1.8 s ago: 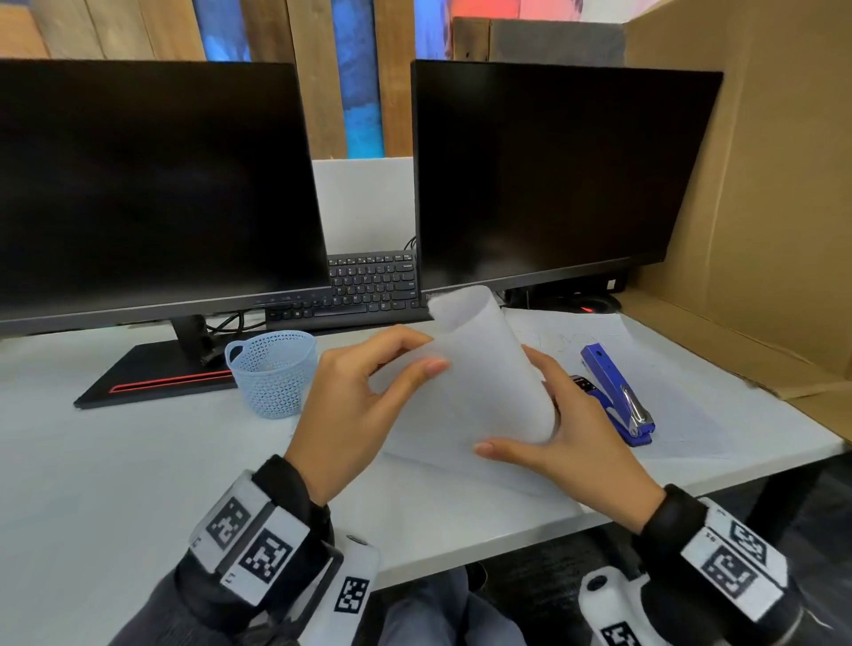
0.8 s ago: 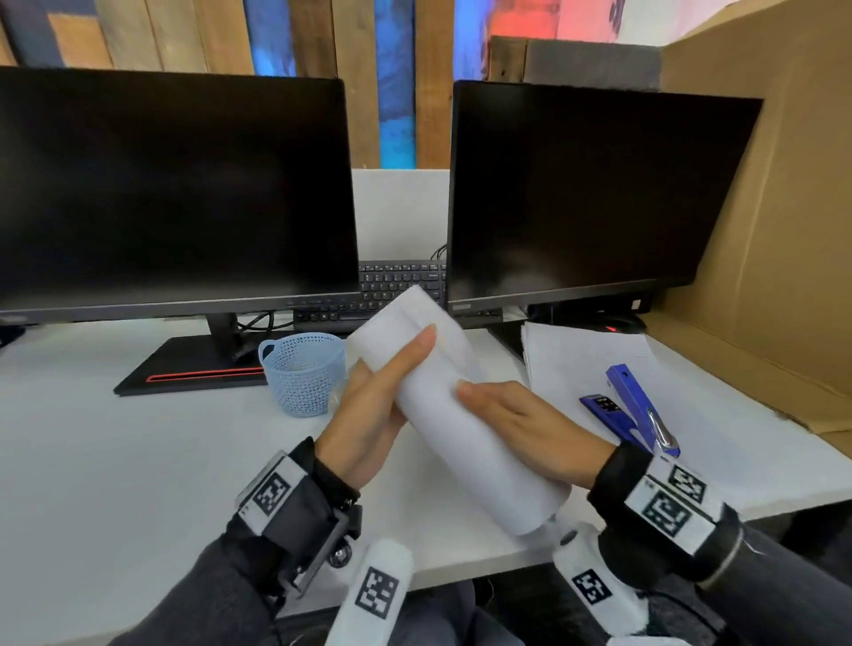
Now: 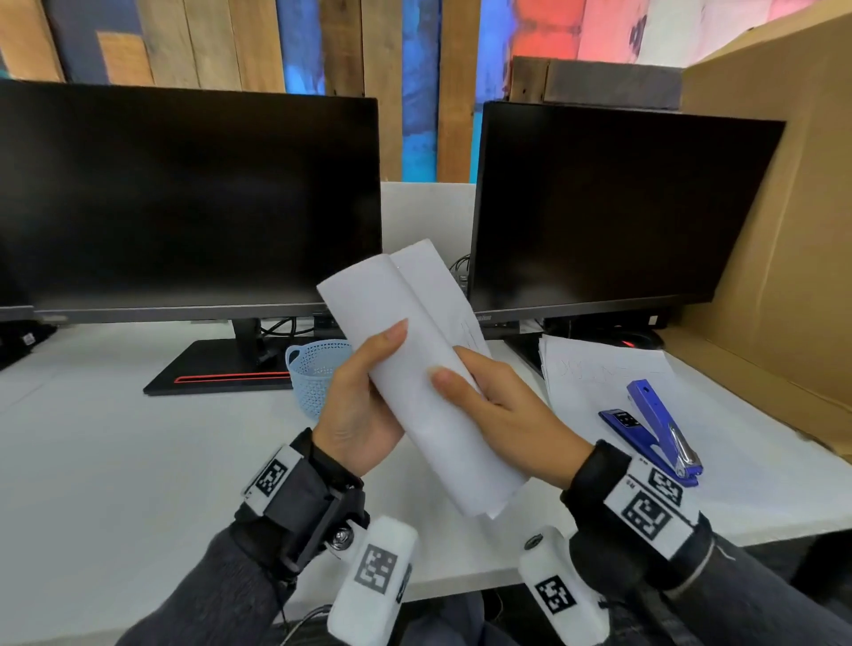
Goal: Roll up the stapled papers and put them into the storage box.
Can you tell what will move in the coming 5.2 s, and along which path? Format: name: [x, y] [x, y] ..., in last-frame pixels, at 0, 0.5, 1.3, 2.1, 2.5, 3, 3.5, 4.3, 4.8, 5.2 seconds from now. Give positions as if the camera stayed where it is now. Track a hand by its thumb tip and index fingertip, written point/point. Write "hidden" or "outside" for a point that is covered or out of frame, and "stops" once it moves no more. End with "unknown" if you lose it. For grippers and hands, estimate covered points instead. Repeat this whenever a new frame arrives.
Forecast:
stapled white papers: [426, 378] [419, 397] [387, 382] [421, 332] [431, 335] [403, 395] [390, 375] [356, 328] [373, 348] [450, 371]
left hand: [426, 333]/[442, 316] [360, 308]/[429, 301] [338, 306]/[383, 288] [366, 315]/[398, 318] [368, 309]/[388, 306] [395, 307]/[416, 330] [370, 314]/[377, 305] [336, 294]/[363, 277] [363, 297]/[385, 291] [420, 322]/[431, 311]
right hand: [437, 370]/[418, 374] [421, 375]/[398, 334] [366, 413]/[384, 305] [496, 299]/[436, 317] [502, 312]/[447, 338] [412, 337]/[387, 376] [393, 359]/[436, 395] [421, 416]/[389, 347] [419, 391]/[433, 376] [501, 413]/[492, 399]

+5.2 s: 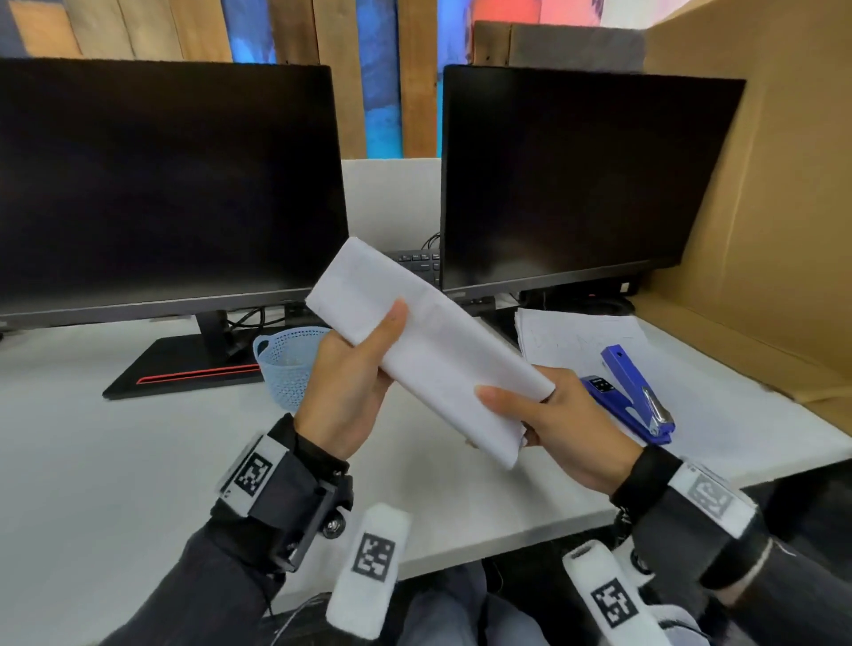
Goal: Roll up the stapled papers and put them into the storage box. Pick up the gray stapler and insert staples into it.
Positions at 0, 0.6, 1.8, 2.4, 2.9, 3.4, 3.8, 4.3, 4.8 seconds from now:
stapled white papers: [431, 352] [842, 526] outside outside outside outside outside hidden hidden
gray stapler: [357, 403] [357, 403] [357, 403] [357, 403] [357, 403] [357, 403] [357, 403] [357, 403] [382, 394]
left hand: [398, 303]/[410, 292] [632, 449]/[637, 415] [740, 540]/[759, 552] [721, 507]/[741, 517] [674, 447]/[691, 454] [592, 368]/[608, 373] [452, 329]/[463, 327] [301, 332]/[309, 336] [336, 377]/[333, 395]
right hand: [487, 391]/[476, 378] outside outside outside outside [736, 565]/[780, 624] [504, 383]/[513, 396] [328, 385]/[364, 385] [378, 374]/[390, 386]

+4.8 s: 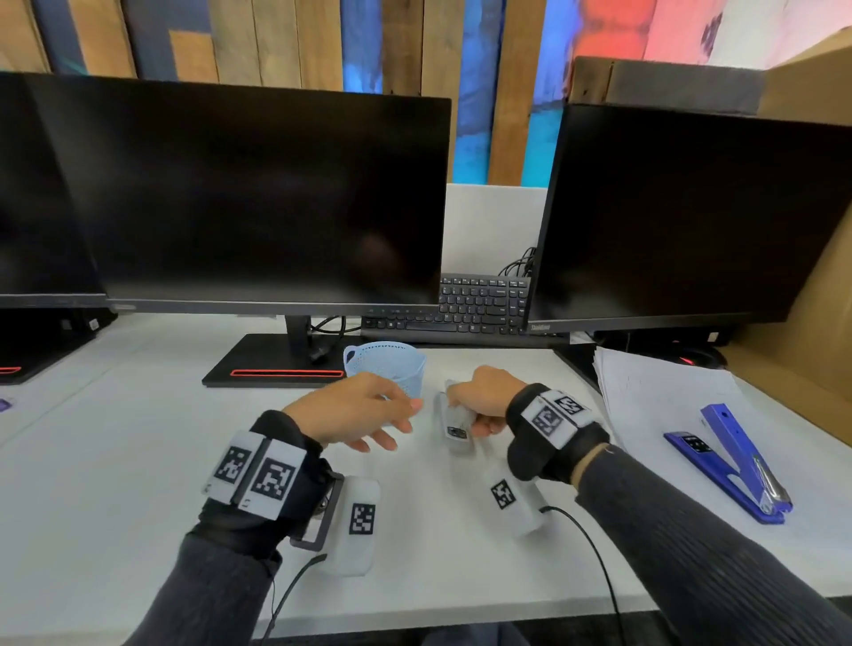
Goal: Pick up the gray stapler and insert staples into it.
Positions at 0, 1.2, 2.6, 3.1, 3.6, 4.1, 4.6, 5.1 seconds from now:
gray stapler: [455, 417] [462, 347] [376, 337] [260, 373] [245, 394] [256, 400] [278, 405] [310, 406]
light blue plastic basket: [386, 366] [386, 366] [386, 366] [386, 366] [384, 387] [370, 394] [356, 387] [361, 403]
left hand: [425, 398]/[416, 414] [423, 337]/[439, 336] [310, 290]/[370, 291] [191, 328]/[243, 330] [178, 336]/[227, 350] [223, 338]/[253, 354] [242, 339]/[293, 355] [277, 346]/[337, 357]
right hand: [454, 397]/[467, 410] [479, 338]/[457, 339] [420, 341]/[368, 360] [376, 354]/[385, 367] [418, 370]/[423, 392] [406, 351]/[390, 364] [387, 354]/[359, 352] [413, 367]/[393, 388]

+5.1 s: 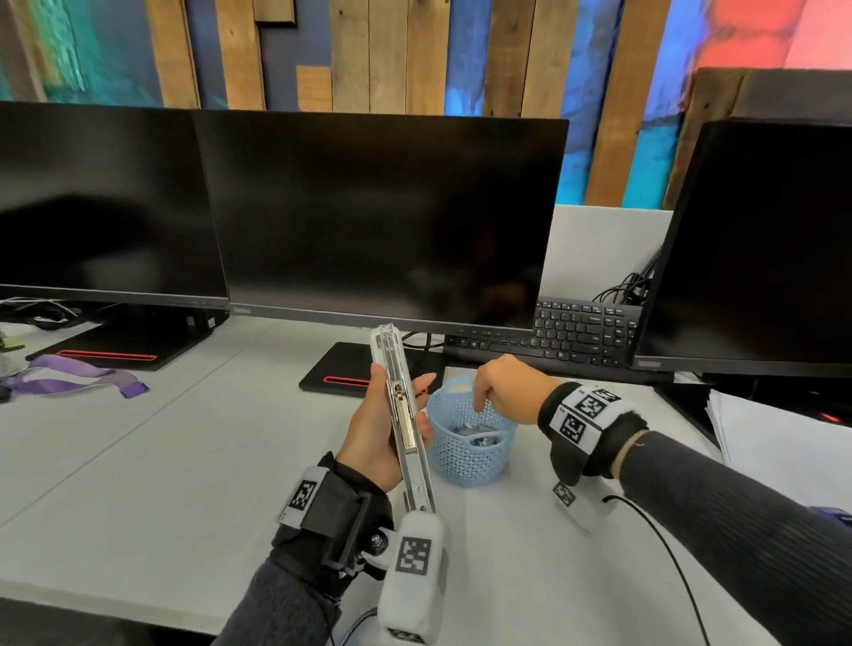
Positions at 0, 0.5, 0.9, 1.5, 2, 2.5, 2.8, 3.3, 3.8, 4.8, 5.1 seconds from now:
gray stapler: [405, 424] [402, 418] [402, 419] [433, 427] [446, 436] [466, 441] [492, 443] [572, 441] [620, 461] stops
light blue plastic basket: [471, 433] [533, 414] stops
small strip of staples: hidden hidden hidden hidden [471, 342] [475, 334] [513, 339] [584, 335] [625, 340] [614, 350] [616, 355]
left hand: [381, 361]/[435, 377] [373, 356]/[425, 371] [373, 360]/[422, 375] [407, 360]/[454, 381] [410, 365]/[463, 385] [428, 363]/[480, 383] [462, 360]/[507, 389] [546, 354]/[584, 382] [594, 369]/[644, 409] [587, 360]/[638, 402] [593, 363]/[644, 406]
right hand: [504, 393]/[482, 413] [483, 415]/[483, 405] [470, 398]/[486, 388] [502, 370]/[521, 385] [457, 354]/[471, 335] [463, 343]/[477, 328] [502, 350]/[514, 334] [567, 349]/[586, 337] [612, 353]/[619, 333] [601, 378]/[622, 355] [604, 377]/[629, 356]

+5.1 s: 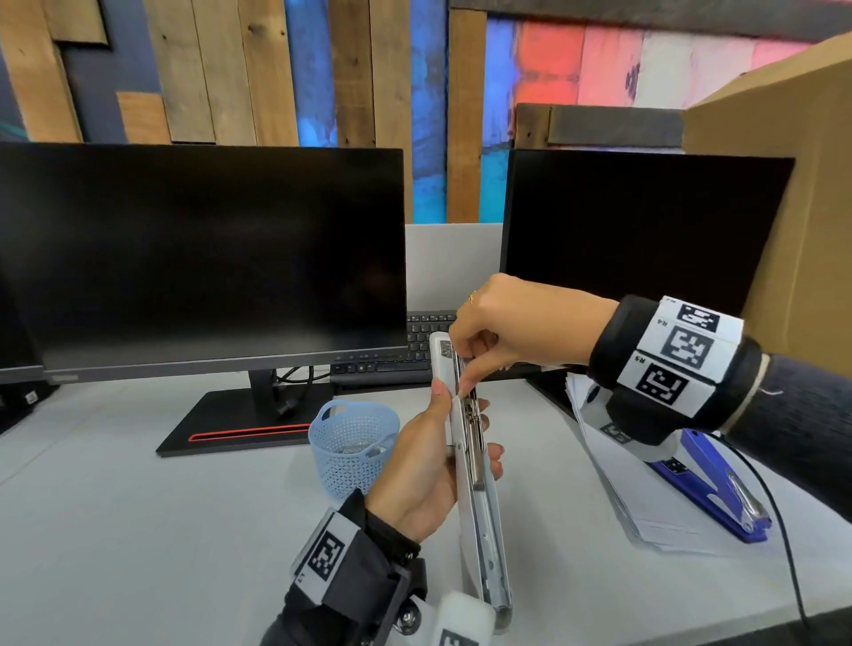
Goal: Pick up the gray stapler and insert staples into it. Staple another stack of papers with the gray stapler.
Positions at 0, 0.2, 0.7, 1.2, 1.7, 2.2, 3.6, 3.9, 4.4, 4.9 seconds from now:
gray stapler: [474, 466] [474, 466] [469, 458] [390, 394] [378, 387] [417, 367] [696, 434] [810, 456] [798, 483] [786, 486]
blue stapler: [712, 486] [712, 486] [712, 486] [712, 486] [712, 486] [712, 486] [712, 486] [712, 486] outside [734, 465]
left hand: [442, 374]/[491, 404] [440, 374]/[490, 402] [434, 369]/[486, 396] [338, 351]/[371, 342] [327, 345]/[358, 335] [390, 344]/[421, 353] [608, 465]/[589, 520] [666, 402]/[665, 428] [712, 443]/[699, 460] [594, 415]/[596, 432]
right hand: [450, 385]/[472, 361] [450, 383]/[470, 365] [450, 351]/[457, 348] [437, 491]/[465, 472] [429, 488]/[451, 466] [466, 361]/[479, 364] [692, 374]/[656, 391] [826, 401]/[773, 417] [818, 429]/[770, 439] [791, 432]/[756, 452]

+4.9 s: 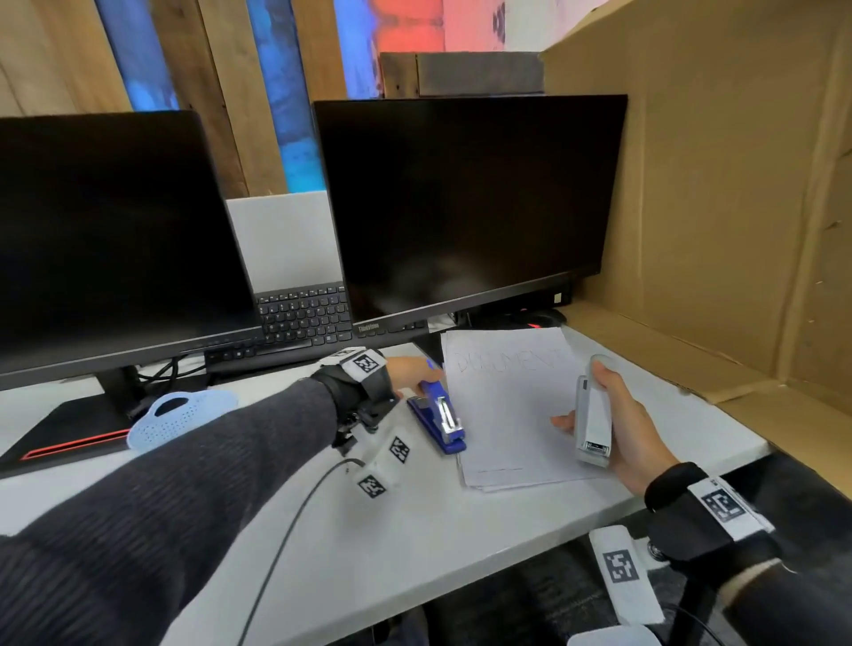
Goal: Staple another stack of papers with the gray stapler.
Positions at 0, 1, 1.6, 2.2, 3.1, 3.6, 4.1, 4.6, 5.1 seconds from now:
gray stapler: [594, 413] [600, 411] [616, 410] [665, 388] [670, 397] [622, 423] [646, 398] [615, 398] [615, 388]
blue stapler: [437, 410] [370, 382] [370, 382] [370, 382] [370, 382] [370, 382] hidden hidden hidden
paper stack marked DOCUMENT: [519, 406] [519, 406] [523, 406] [535, 404] [524, 431] [537, 432] [497, 384] [496, 355] [497, 378]
left hand: [437, 371]/[431, 389] [505, 482]/[493, 415] [505, 402]/[481, 379] [488, 393]/[480, 392] [466, 444]/[457, 445] [476, 379]/[468, 395] [457, 329]/[455, 333] [451, 291]/[449, 301] [475, 318]/[468, 309]
right hand: [596, 363]/[574, 385] [605, 361]/[581, 383] [624, 360]/[598, 383] [671, 337]/[641, 362] [664, 335]/[622, 381] [604, 366]/[581, 405] [640, 335]/[601, 362] [633, 337]/[573, 350] [644, 329]/[578, 342]

